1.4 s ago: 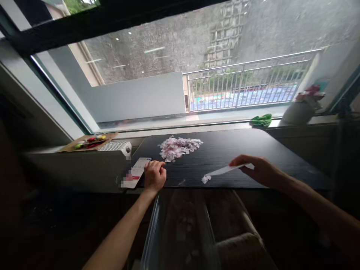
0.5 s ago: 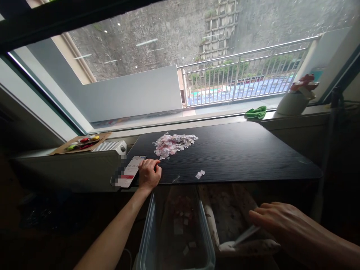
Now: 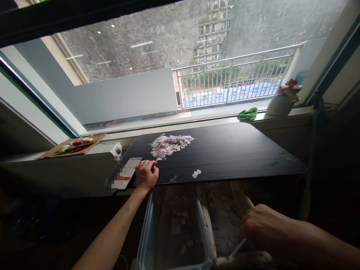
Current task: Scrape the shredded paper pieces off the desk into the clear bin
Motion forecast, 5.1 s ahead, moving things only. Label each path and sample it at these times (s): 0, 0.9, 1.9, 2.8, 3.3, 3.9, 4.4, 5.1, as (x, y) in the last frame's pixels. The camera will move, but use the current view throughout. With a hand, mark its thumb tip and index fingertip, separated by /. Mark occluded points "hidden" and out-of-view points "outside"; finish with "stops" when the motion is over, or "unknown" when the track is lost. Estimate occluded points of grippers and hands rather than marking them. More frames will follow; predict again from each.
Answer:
white plastic scraper: (231, 219) (212, 202) (210, 159) (213, 157) (222, 160) (224, 161) (214, 160) (226, 162)
small clump of paper scraps: (196, 173) (196, 173) (196, 173) (204, 176) (210, 180) (214, 182) (203, 179) (214, 178)
left hand: (154, 166)/(157, 165) (154, 167)/(157, 165) (154, 167)/(158, 165) (154, 166)/(157, 164) (156, 166)/(159, 164) (207, 189)/(212, 183) (189, 182)/(196, 177) (207, 192)/(214, 186)

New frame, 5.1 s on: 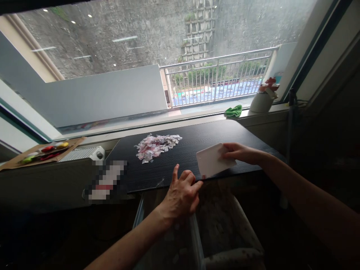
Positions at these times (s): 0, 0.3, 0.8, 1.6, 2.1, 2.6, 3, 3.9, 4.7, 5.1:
white plastic scraper: (214, 160) (206, 155) (200, 157) (198, 165) (189, 164) (190, 166) (173, 139) (200, 151) (209, 149) (209, 150)
small clump of paper scraps: hidden hidden hidden hidden hidden hidden hidden (183, 165) (195, 166) (196, 163)
left hand: (196, 193)/(203, 185) (175, 189)/(182, 182) (167, 189)/(172, 183) (170, 194)/(175, 191) (162, 187)/(166, 184) (164, 190)/(168, 186) (159, 171)/(162, 168) stops
right hand: (221, 159)/(218, 154) (211, 156)/(211, 150) (203, 159)/(203, 154) (203, 164)/(201, 159) (193, 164)/(192, 158) (193, 164)/(194, 160) (179, 139)/(176, 137) (207, 150)/(206, 147) (216, 147)/(216, 146) (216, 149)/(217, 149)

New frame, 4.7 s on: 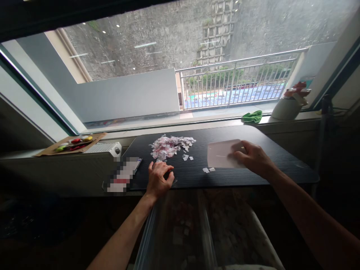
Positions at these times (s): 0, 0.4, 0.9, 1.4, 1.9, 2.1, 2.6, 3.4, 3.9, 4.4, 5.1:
white plastic scraper: (225, 154) (226, 156) (228, 161) (236, 162) (236, 158) (237, 158) (216, 159) (212, 170) (213, 171) (207, 170) (232, 162)
small clump of paper scraps: (209, 170) (211, 168) (209, 173) (215, 173) (218, 171) (218, 171) (214, 175) stops
left hand: (171, 172)/(174, 171) (171, 172)/(174, 170) (181, 175)/(185, 171) (207, 178)/(212, 176) (208, 175)/(210, 174) (210, 175)/(211, 173) (179, 172)/(184, 171) (173, 171)/(176, 171) stops
right hand: (234, 154)/(233, 153) (233, 156)/(234, 155) (237, 161)/(238, 160) (245, 162)/(246, 162) (242, 158)/(243, 157) (245, 159)/(246, 158) (224, 160)/(226, 160) (218, 168)/(217, 166) (220, 168)/(218, 166) (212, 170)/(211, 166) (239, 164)/(239, 161)

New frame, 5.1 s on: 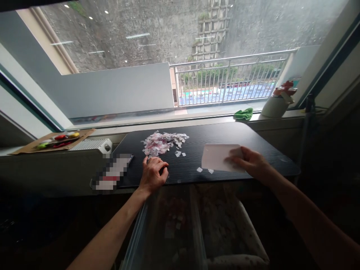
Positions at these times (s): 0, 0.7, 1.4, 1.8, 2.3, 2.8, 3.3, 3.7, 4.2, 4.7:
white plastic scraper: (222, 157) (229, 161) (224, 161) (225, 163) (223, 164) (229, 169) (220, 165) (224, 165) (200, 165) (198, 169)
small clump of paper scraps: (205, 170) (208, 175) (205, 178) (205, 177) (206, 177) (204, 179) (202, 179) hidden hidden hidden
left hand: (165, 168)/(168, 167) (165, 168)/(168, 168) (180, 174)/(184, 172) (201, 178)/(199, 176) (201, 179)/(200, 177) (198, 188)/(200, 187) (196, 186)/(200, 183) (185, 185)/(190, 182) (174, 186)/(174, 185) (176, 184)/(176, 184)
right hand: (229, 159)/(229, 156) (234, 162)/(234, 158) (230, 162)/(228, 157) (232, 163)/(230, 159) (229, 163)/(226, 160) (235, 168)/(232, 162) (225, 165)/(224, 161) (232, 163)/(229, 159) (204, 164)/(205, 162) (202, 169)/(202, 164)

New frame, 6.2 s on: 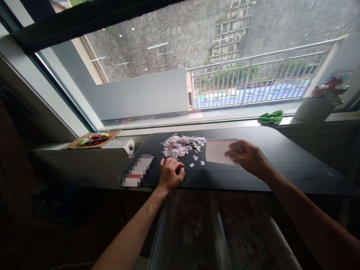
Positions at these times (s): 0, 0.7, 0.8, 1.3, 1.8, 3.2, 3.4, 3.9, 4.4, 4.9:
white plastic scraper: (223, 151) (218, 153) (215, 156) (219, 152) (252, 162) (256, 174) (253, 176) (251, 169) (231, 157) (228, 158)
small clump of paper scraps: (197, 161) (197, 161) (197, 164) (205, 165) (231, 177) (231, 188) (230, 189) hidden hidden hidden
left hand: (182, 169)/(184, 169) (182, 169)/(184, 169) (182, 169)/(184, 169) (182, 169)/(184, 169) (181, 169)/(183, 169) (221, 191)/(224, 187) (224, 192)/(227, 190) (221, 195)/(225, 193) (186, 178)/(187, 177) (186, 180)/(188, 178)
right hand: (226, 153)/(228, 149) (222, 154)/(224, 153) (223, 156)/(224, 154) (225, 153)/(224, 151) (259, 161)/(258, 158) (263, 175)/(261, 171) (261, 176)/(256, 171) (260, 170)/(258, 165) (237, 158)/(237, 155) (233, 160)/(235, 157)

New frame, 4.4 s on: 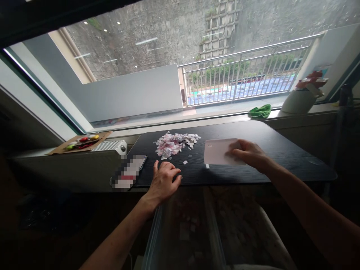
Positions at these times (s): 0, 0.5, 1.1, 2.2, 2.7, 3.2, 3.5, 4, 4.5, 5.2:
white plastic scraper: (222, 152) (219, 153) (247, 165) (236, 157) (204, 155) (199, 162) (199, 163) (196, 168) (199, 170) (200, 158)
left hand: (179, 176)/(181, 174) (180, 177)/(182, 175) (206, 186)/(208, 183) (196, 186)/(199, 181) (170, 175)/(172, 172) (172, 177)/(173, 174) (171, 178)/(174, 175) (173, 179)/(175, 175) (174, 186)/(176, 181) (167, 176)/(170, 175)
right hand: (228, 153)/(228, 149) (224, 155)/(226, 152) (253, 165)/(252, 160) (244, 158)/(243, 153) (208, 157)/(208, 153) (203, 163)/(203, 159) (204, 163)/(204, 160) (202, 166)/(201, 164) (203, 168)/(202, 164) (205, 160)/(205, 156)

